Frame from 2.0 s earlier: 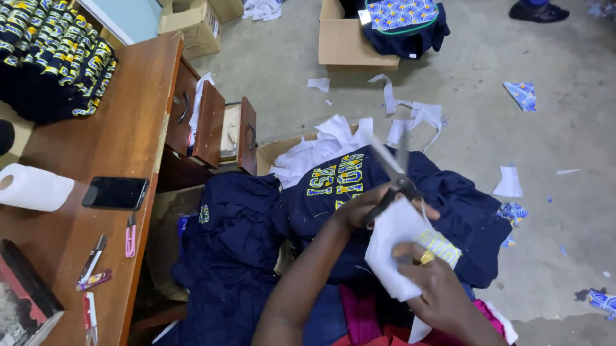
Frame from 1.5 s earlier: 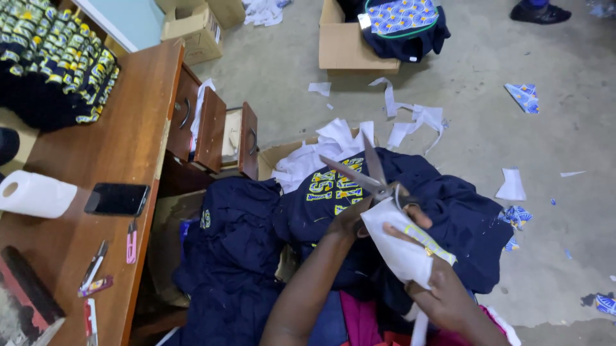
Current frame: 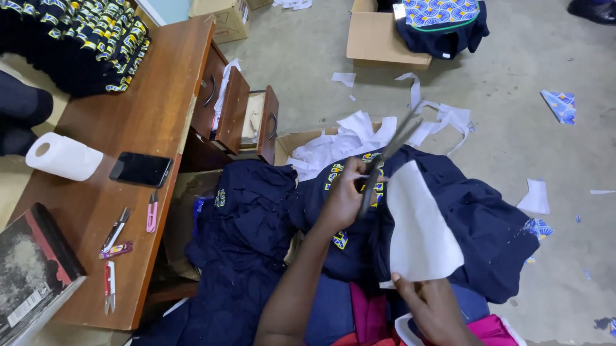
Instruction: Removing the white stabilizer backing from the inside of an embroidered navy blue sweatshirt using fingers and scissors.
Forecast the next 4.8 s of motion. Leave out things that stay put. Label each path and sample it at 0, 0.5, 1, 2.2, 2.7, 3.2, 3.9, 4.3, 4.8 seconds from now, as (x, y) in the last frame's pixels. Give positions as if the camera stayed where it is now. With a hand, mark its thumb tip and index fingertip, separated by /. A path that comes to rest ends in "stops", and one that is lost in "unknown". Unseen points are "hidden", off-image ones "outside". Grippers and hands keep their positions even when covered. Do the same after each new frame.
large black-handled scissors: (381, 160) (354, 289) (353, 305) (373, 283) (373, 277) (379, 259) (366, 241) (352, 195) (347, 167)
white stabilizer backing piece: (422, 231) (427, 232) (438, 246) (447, 275) hidden hidden (403, 281) (413, 257) (386, 270)
inside-out navy sweatshirt: (457, 231) (459, 227) (410, 222) (424, 231) hidden hidden (428, 228) (401, 212) (410, 200)
left hand: (371, 196)/(364, 175) (337, 317)/(333, 307) outside/(328, 333) (364, 310)/(349, 301) (353, 314)/(350, 298) (368, 291)/(360, 277) (379, 277)/(366, 263) (379, 227)/(368, 222) (368, 189)/(353, 183)
right hand: (397, 274)/(395, 262) (415, 268)/(424, 296) (411, 280)/(418, 289) (402, 299)/(404, 270) unknown

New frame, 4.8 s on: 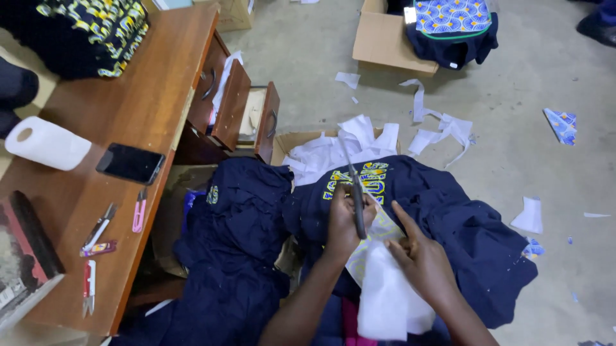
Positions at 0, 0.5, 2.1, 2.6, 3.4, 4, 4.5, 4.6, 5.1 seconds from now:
large black-handled scissors: (355, 181) (346, 199) hidden (208, 239) (314, 224) (344, 190) (382, 270) (374, 316) (374, 317)
white stabilizer backing piece: (390, 293) (423, 283) (434, 273) (362, 130) hidden hidden hidden hidden hidden
inside-out navy sweatshirt: (433, 235) (423, 240) outside (149, 322) stops
navy sweatshirt with ISK LIONS lettering: (364, 185) (364, 185) (364, 185) (364, 185) (368, 193) (375, 191) (377, 182) (376, 185) (379, 218)
left hand: (376, 206)/(361, 198) (376, 221)/(360, 208) outside (234, 256)/(230, 245) (321, 241)/(311, 235) (352, 200)/(341, 190) (356, 275)/(358, 255) (343, 308)/(358, 292) (424, 296)/(453, 292)
right hand: (389, 244)/(394, 206) (413, 229)/(410, 237) (393, 218)/(401, 235) (389, 125)/(385, 123) (396, 198)/(395, 197) (384, 240)/(424, 214) (418, 220)/(425, 227) (421, 218)/(422, 223) (396, 268)/(399, 273)

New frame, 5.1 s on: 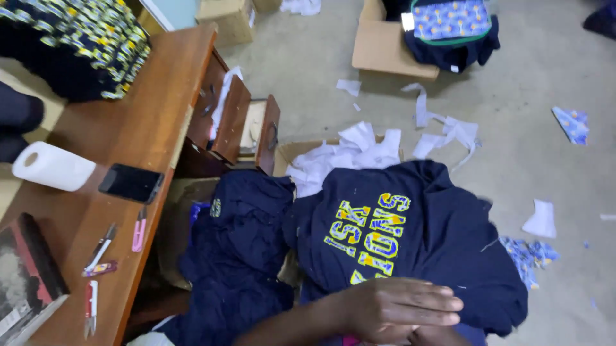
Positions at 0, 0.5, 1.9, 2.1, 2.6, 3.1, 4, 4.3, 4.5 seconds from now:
large black-handled scissors: (359, 329) (334, 330) stops
navy sweatshirt with ISK LIONS lettering: (373, 235) (380, 237) (358, 266) (363, 271) (363, 273) (363, 275) (371, 270) stops
red and white thread snips: (90, 307) (90, 307) (90, 307) (90, 307) (100, 296) (98, 326) (390, 329) (387, 318) (388, 319)
left hand: (418, 321)/(448, 317) (383, 268)/(393, 254) (117, 252)/(114, 255) (97, 301)/(97, 301) (96, 307)/(98, 291) (107, 326)/(82, 330) (391, 339)/(382, 312) (386, 332)/(380, 308) (388, 332)/(383, 308)
right hand: (394, 287)/(398, 291) (389, 335)/(386, 319) (403, 263)/(421, 280) (406, 291)/(416, 300) (406, 289)/(401, 288) (409, 299)/(397, 292) (417, 307)/(408, 301) (416, 312)/(409, 309) (418, 315)/(412, 313)

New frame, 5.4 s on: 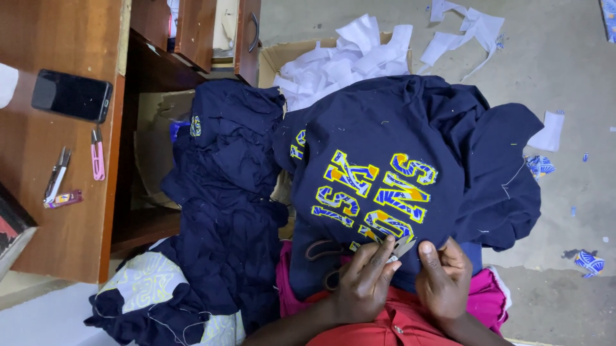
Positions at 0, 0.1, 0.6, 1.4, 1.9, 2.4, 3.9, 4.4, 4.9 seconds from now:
red and white thread snips: (398, 251) (397, 249) (394, 250) (396, 251) (394, 249) (397, 248) (364, 213) (378, 215) (386, 226)
left hand: (396, 263)/(389, 239) (395, 262)/(390, 240) (391, 263)/(385, 238) (394, 263)/(387, 240) (389, 262)/(383, 238) (391, 261)/(388, 240) (354, 218)/(358, 206) (362, 219)/(372, 210) (371, 229)/(379, 216)
right hand: (426, 244)/(418, 241) (426, 244)/(418, 242) (429, 242)/(419, 239) (429, 242)/(420, 235) (433, 239)/(419, 228) (436, 238)/(421, 228) (413, 208)/(401, 197) (420, 215)/(407, 194) (433, 208)/(415, 196)

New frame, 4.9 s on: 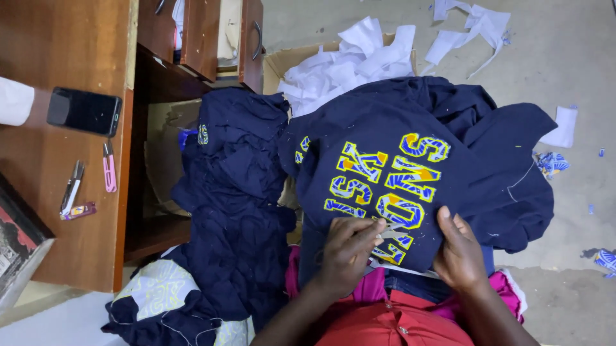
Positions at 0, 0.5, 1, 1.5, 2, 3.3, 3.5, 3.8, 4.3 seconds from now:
navy sweatshirt with ISK LIONS lettering: (385, 188) (384, 190) (375, 183) (393, 186) (407, 189) (401, 188) (401, 187) (400, 188) (379, 209)
red and white thread snips: (389, 234) (365, 227) (370, 219) (362, 220) (371, 230) (373, 250) (387, 249) (389, 250) (392, 285)
left hand: (377, 235)/(383, 222) (356, 236)/(356, 220) (369, 225)/(372, 207) (358, 228)/(359, 208) (362, 236)/(359, 222) (352, 253)/(365, 245) (371, 257)/(379, 244) (375, 254)/(381, 244) (406, 258)/(422, 249)
right hand: (439, 211)/(421, 200) (439, 215)/(429, 201) (385, 227)/(394, 200) (428, 228)/(424, 202) (438, 228)/(412, 210) (440, 219)/(413, 208) (445, 231)/(436, 215) (439, 220)/(439, 205) (388, 267)/(386, 240)

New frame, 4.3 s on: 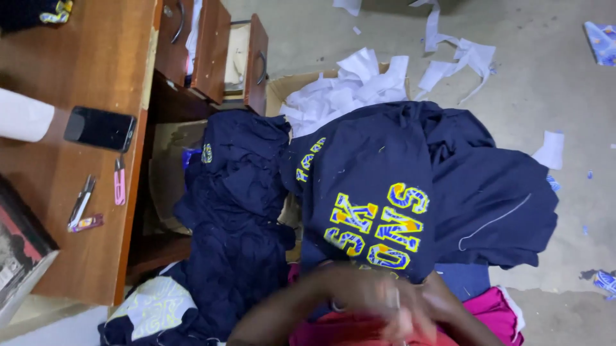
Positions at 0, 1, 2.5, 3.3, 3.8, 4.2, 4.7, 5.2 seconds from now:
navy sweatshirt with ISK LIONS lettering: (379, 223) (379, 229) (385, 242) stops
red and white thread snips: (393, 296) (402, 237) (433, 257) (407, 249) (407, 237) stops
left hand: (406, 270)/(421, 261) (402, 249)/(398, 211) (423, 269)/(425, 244) (402, 259)/(403, 232) (397, 247)/(399, 224) stops
right hand: (389, 279)/(386, 254) (433, 224)/(455, 245) (451, 245)/(467, 280) (455, 248)/(459, 279) (456, 250)/(422, 238) (457, 251)/(427, 238) (453, 248)/(427, 234) (454, 251)/(434, 239)

